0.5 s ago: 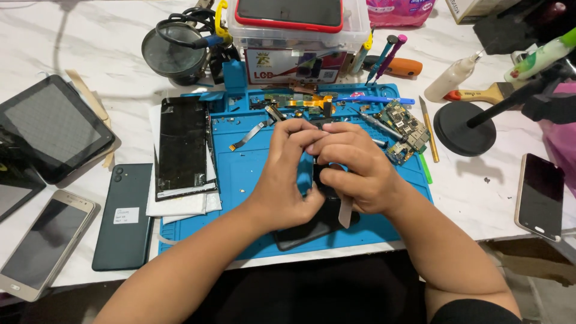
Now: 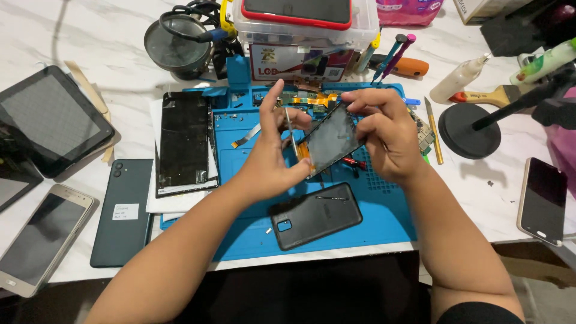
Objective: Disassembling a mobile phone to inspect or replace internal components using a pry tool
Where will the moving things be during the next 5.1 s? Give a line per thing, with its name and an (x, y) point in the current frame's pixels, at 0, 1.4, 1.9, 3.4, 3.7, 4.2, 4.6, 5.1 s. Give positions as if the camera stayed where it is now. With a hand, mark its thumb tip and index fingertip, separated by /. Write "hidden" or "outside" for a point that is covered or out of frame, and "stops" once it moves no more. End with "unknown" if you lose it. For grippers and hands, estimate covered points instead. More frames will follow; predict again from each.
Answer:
grey phone mid-frame with black rim: (331, 140) (362, 167) (404, 108) (337, 108) (330, 109) (338, 115) (337, 120) (342, 104)
black phone display with mirrored back: (292, 137) (297, 177) (241, 123) (294, 186) stops
thin flat metal pry tool: hidden hidden hidden hidden (329, 152) (329, 147) (368, 132) (325, 155)
left hand: (305, 161)/(282, 87) (332, 187)/(309, 134) (260, 145)/(276, 82) (318, 144)/(317, 146) (314, 140)/(315, 143) (313, 152)/(313, 133) (298, 143)/(307, 116) (296, 136)/(298, 118)
right hand: (367, 124)/(358, 137) (317, 185)/(344, 131) (370, 142)/(398, 53) (311, 163)/(337, 148) (325, 148)/(338, 147) (328, 145)/(341, 157) (361, 131)/(368, 139) (322, 196)/(339, 202)

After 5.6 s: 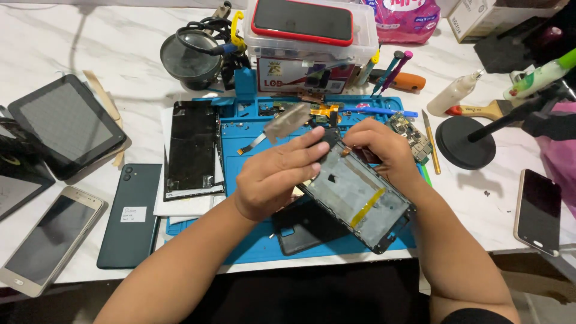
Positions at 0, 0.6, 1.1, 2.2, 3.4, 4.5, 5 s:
grey phone mid-frame with black rim: (356, 191) (352, 203) (323, 205) (281, 113) (390, 98) (344, 151) (344, 151)
black phone display with mirrored back: (297, 191) (297, 191) (297, 191) (297, 191) (317, 174) (321, 140) (319, 144)
thin flat metal pry tool: (290, 121) hidden hidden (343, 76) hidden (391, 116) (388, 115)
left hand: (307, 180)/(321, 172) (331, 166)/(340, 157) (328, 174)/(333, 145) (250, 118)/(303, 119) (310, 203)/(315, 147) (305, 137)/(311, 119) (310, 141)/(313, 126)
right hand: (356, 148)/(337, 143) (348, 159)/(342, 158) (339, 158)/(347, 167) (359, 95)/(367, 93) (450, 91)/(446, 99) (367, 107)/(363, 117) (371, 106)/(361, 117)

